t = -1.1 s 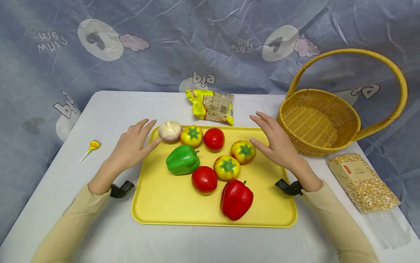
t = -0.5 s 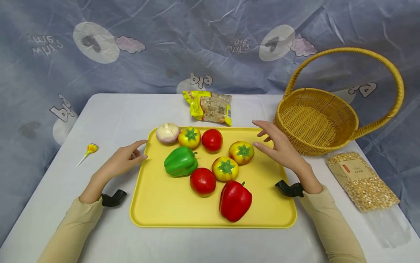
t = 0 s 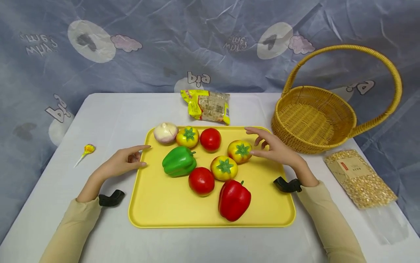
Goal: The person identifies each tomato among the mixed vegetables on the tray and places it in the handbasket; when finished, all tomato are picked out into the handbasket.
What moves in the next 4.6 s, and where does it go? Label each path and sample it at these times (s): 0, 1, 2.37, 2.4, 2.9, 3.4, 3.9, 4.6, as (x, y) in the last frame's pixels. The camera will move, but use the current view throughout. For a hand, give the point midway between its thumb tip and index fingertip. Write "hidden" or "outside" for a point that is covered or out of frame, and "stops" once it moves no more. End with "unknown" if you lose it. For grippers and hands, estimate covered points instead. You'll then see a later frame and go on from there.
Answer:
yellow-red tomato with green calyx: (240, 151) (240, 152) (244, 148) (244, 147) (257, 134) (274, 119) (290, 110) (299, 110)
right hand: (253, 142) (242, 154) (246, 149) (247, 149) (262, 136) (278, 121) (294, 109) (303, 107)

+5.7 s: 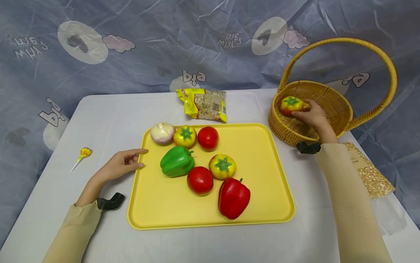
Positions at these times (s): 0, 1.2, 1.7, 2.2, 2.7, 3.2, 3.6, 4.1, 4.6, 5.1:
yellow-red tomato with green calyx: (222, 167) (222, 167) (222, 167) (222, 167) (222, 167) (222, 167) (222, 167) (222, 167) (221, 167) (230, 159)
right hand: (303, 105) (316, 101) (304, 105) (281, 123) (258, 140) (237, 157) (231, 160) (224, 163) (222, 165) (231, 158)

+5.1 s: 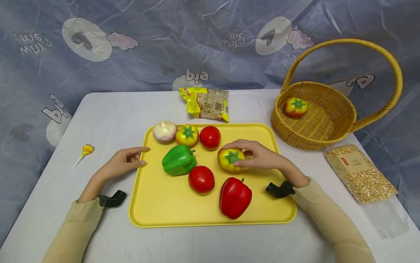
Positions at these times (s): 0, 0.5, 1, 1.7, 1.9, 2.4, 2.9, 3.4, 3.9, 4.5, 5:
yellow-red tomato with green calyx: (232, 159) (252, 144) (275, 125) (297, 110) (298, 112) (295, 116) (296, 111) stops
right hand: (233, 158) (255, 143) (281, 121) (304, 104) (304, 106) (300, 109) (301, 104) (303, 102) (308, 102) (313, 102) (310, 99)

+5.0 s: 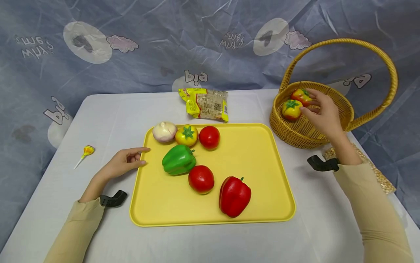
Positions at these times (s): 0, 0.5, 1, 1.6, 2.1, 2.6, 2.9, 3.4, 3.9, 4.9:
red tomato: (209, 137) (209, 137) (209, 137) (209, 137) (209, 137) (209, 137) (209, 138) (212, 137) (227, 132) (285, 109)
right hand: (308, 98) (290, 100) (263, 106) (235, 118) (220, 130) (213, 137) (212, 139) (215, 138) (230, 133) (289, 109)

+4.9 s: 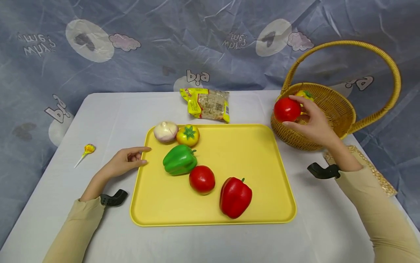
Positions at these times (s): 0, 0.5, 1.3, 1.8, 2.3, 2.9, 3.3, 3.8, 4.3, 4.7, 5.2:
red tomato: (287, 110) (298, 116) (291, 117) (288, 114) stops
right hand: (291, 111) (303, 114) (294, 116) (293, 114) (293, 115) (300, 110) (290, 105) (266, 110) (242, 118) (229, 122) (214, 126)

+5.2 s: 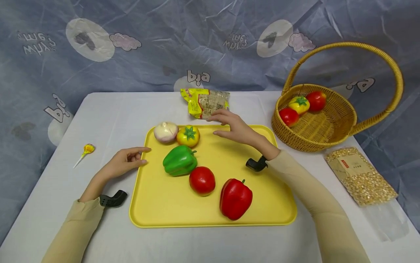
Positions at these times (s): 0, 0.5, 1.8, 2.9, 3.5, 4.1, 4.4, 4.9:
yellow-red tomato with green calyx: (188, 137) (188, 137) (191, 137) (229, 128) (262, 120) (297, 107) (312, 101) (323, 105)
right hand: (215, 127) (200, 135) (198, 140) (235, 130) (269, 123) (304, 110) (317, 104) (330, 104)

